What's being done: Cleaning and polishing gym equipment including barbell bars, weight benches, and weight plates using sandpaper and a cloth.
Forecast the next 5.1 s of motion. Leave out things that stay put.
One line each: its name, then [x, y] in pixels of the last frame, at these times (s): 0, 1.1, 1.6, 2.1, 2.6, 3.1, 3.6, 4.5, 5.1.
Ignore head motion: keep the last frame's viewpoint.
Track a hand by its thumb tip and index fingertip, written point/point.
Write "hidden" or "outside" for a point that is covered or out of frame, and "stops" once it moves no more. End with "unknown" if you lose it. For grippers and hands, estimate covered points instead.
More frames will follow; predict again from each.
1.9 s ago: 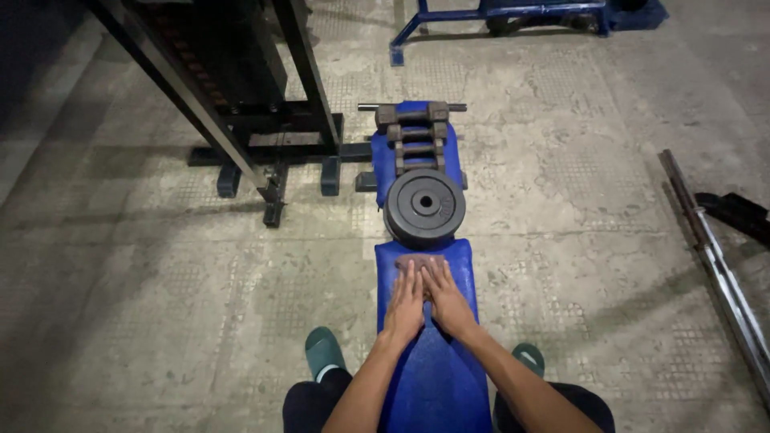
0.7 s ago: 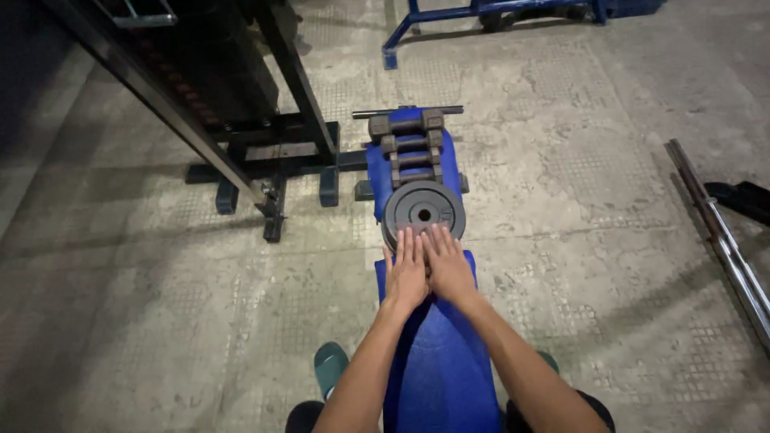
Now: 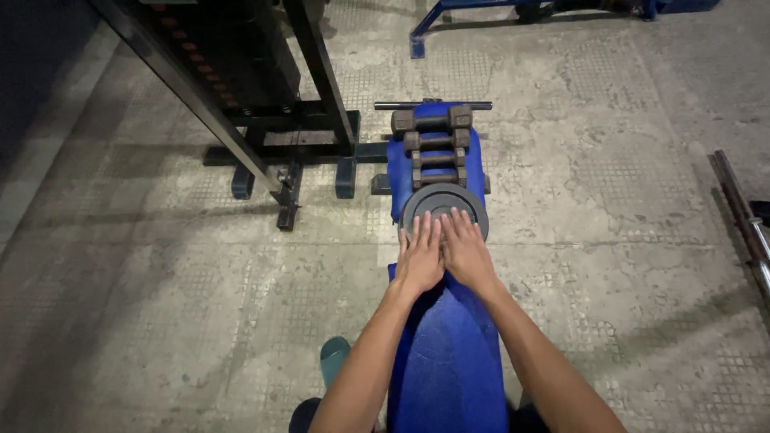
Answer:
brown sandpaper sheet: [440, 229] [446, 226] [451, 192] [428, 195] [459, 215] [438, 191] [429, 209] [458, 198] [439, 220]
left hand: [443, 254]/[436, 218] [458, 259]/[445, 227] [458, 218]/[449, 187] [435, 220]/[419, 190] [461, 243]/[455, 212] [445, 216]/[433, 189] [436, 234]/[429, 208] [459, 229]/[454, 200] [439, 255]/[439, 223]
right hand: [445, 243]/[446, 215] [456, 253]/[451, 229] [458, 214]/[454, 187] [434, 218]/[427, 190] [464, 240]/[464, 215] [445, 212]/[441, 185] [439, 237]/[435, 207] [460, 226]/[464, 195] [449, 251]/[443, 221]

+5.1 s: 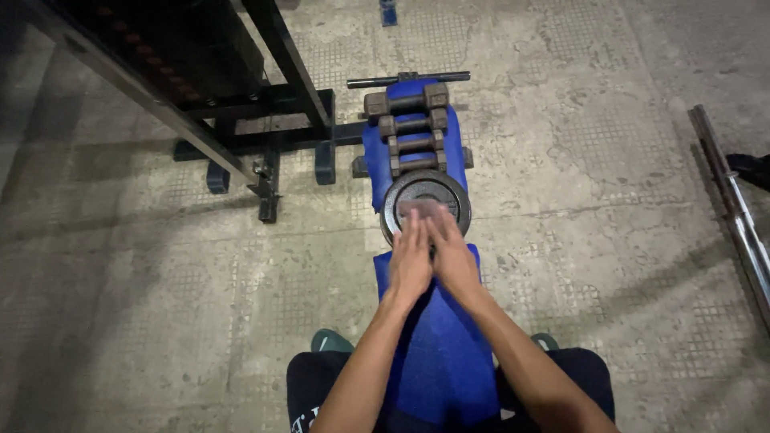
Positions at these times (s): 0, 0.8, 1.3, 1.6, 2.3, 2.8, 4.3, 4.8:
brown sandpaper sheet: [421, 215] [403, 228] [419, 274] [421, 288] [403, 209] [420, 181] [425, 241] [431, 283]
black weight plate with smooth rings: [425, 208] [425, 208] [425, 208] [425, 208] [425, 208] [425, 208] [429, 268] [435, 311]
left hand: [425, 250]/[422, 219] [414, 263]/[403, 229] [431, 309]/[420, 279] [434, 323]/[419, 288] [404, 242]/[397, 208] [419, 209]/[415, 178] [425, 268]/[395, 235] [433, 313]/[401, 278]
right hand: [434, 246]/[426, 218] [421, 262]/[408, 231] [439, 312]/[426, 281] [442, 320]/[431, 285] [427, 246]/[405, 211] [437, 208]/[421, 179] [433, 268]/[459, 228] [438, 311]/[463, 274]

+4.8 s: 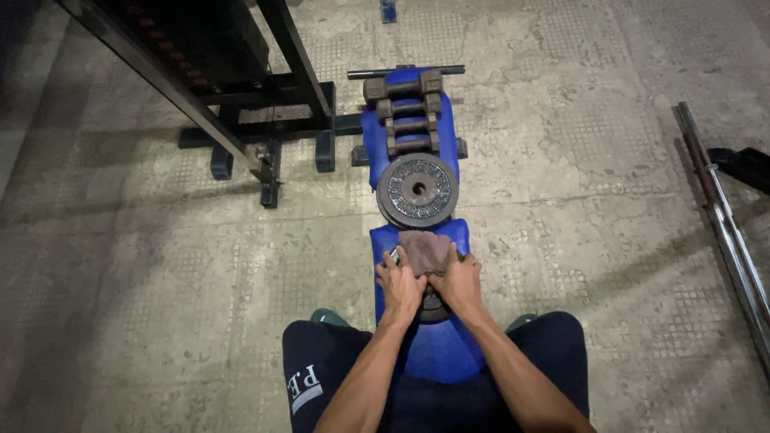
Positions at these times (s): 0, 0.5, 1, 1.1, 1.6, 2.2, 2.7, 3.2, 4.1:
brown sandpaper sheet: [425, 251] [427, 249] [423, 249] [425, 247] [420, 252] [419, 203] [408, 176] [440, 169] [433, 163]
left hand: [426, 279]/[397, 247] [427, 275]/[399, 247] [425, 275]/[397, 239] [424, 274]/[409, 234] [423, 275]/[414, 244] [420, 223]/[416, 195] [408, 199]/[403, 169] [431, 187]/[433, 161] [425, 179]/[428, 154]
right hand: [430, 277]/[454, 243] [432, 275]/[458, 240] [431, 278]/[454, 241] [430, 275]/[454, 235] [426, 275]/[420, 242] [427, 223]/[423, 195] [414, 194]/[410, 167] [441, 186]/[442, 160] [437, 181]/[437, 154]

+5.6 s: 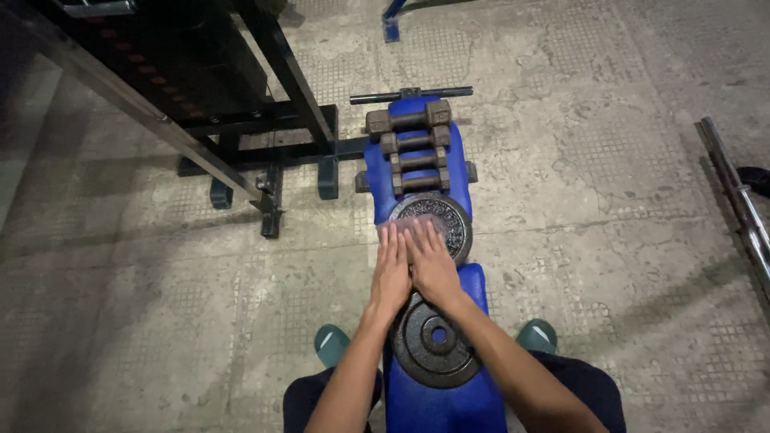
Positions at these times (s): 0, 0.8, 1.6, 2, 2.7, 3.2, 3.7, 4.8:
brown sandpaper sheet: [409, 232] [425, 227] [422, 242] [416, 229] [444, 222] [414, 220] [421, 244] [422, 208]
left hand: [405, 264]/[399, 232] [423, 258]/[409, 220] [412, 273]/[390, 227] [410, 271]/[391, 225] [419, 280]/[391, 226] [417, 281]/[390, 228] [402, 257]/[390, 226] [416, 280]/[391, 226]
right hand: [414, 261]/[407, 230] [428, 253]/[423, 219] [424, 271]/[417, 242] [414, 247]/[408, 216] [447, 239]/[450, 208] [425, 247]/[414, 215] [420, 268]/[416, 234] [417, 227]/[414, 193]

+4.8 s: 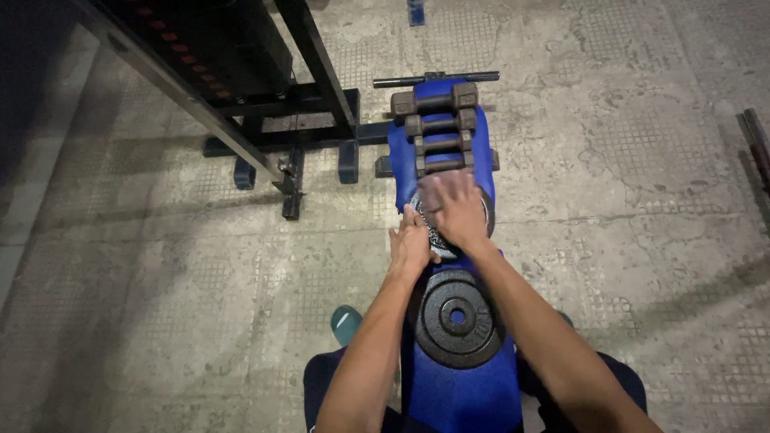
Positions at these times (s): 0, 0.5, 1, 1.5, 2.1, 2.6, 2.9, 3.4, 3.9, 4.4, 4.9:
brown sandpaper sheet: [444, 191] [456, 243] [440, 198] [464, 238] [436, 217] [437, 212] [445, 211] [446, 213] [442, 216] [441, 244] [449, 289]
black weight plate with embossed lettering: [451, 216] [451, 216] [451, 216] [451, 216] [451, 216] [451, 216] [450, 214] [449, 217] [448, 222] [447, 251] [456, 299]
left hand: [435, 263]/[412, 210] [431, 250]/[412, 209] [438, 262]/[413, 209] [434, 258]/[411, 210] [426, 247]/[413, 212] [435, 262]/[412, 211] [456, 233]/[409, 201] [450, 232]/[404, 201] [441, 227]/[406, 222] [438, 261]/[411, 264] [445, 306]/[400, 294]
right hand: [438, 210]/[437, 176] [458, 271]/[451, 241] [438, 216]/[429, 187] [465, 263]/[464, 231] [436, 240]/[430, 209] [441, 230]/[441, 192] [474, 215]/[496, 193] [473, 213]/[491, 210] [475, 218]/[489, 211] [480, 245]/[492, 233] [489, 302]/[500, 291]

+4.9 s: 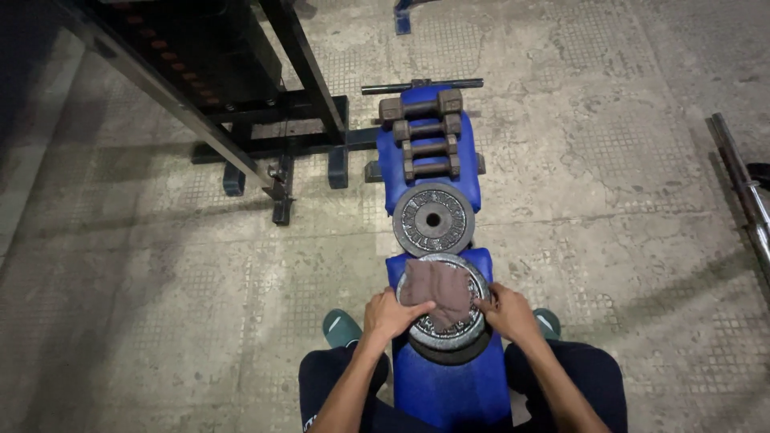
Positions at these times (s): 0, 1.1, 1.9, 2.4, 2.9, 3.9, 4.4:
brown sandpaper sheet: [437, 290] [437, 304] [442, 259] [439, 223] [428, 206] [449, 211] [427, 229]
black weight plate with embossed lettering: [444, 300] [445, 318] stops
left hand: [434, 306]/[390, 296] [446, 318]/[414, 288] [426, 258]/[416, 250] [428, 252]/[410, 212] [428, 262]/[396, 209] [423, 261]/[394, 208] [409, 259]/[389, 204]
right hand: [476, 301]/[486, 290] [453, 315]/[461, 291] [454, 256]/[467, 238] [436, 244]/[433, 217] [417, 229]/[415, 202] [448, 230]/[446, 202] [432, 251]/[420, 225]

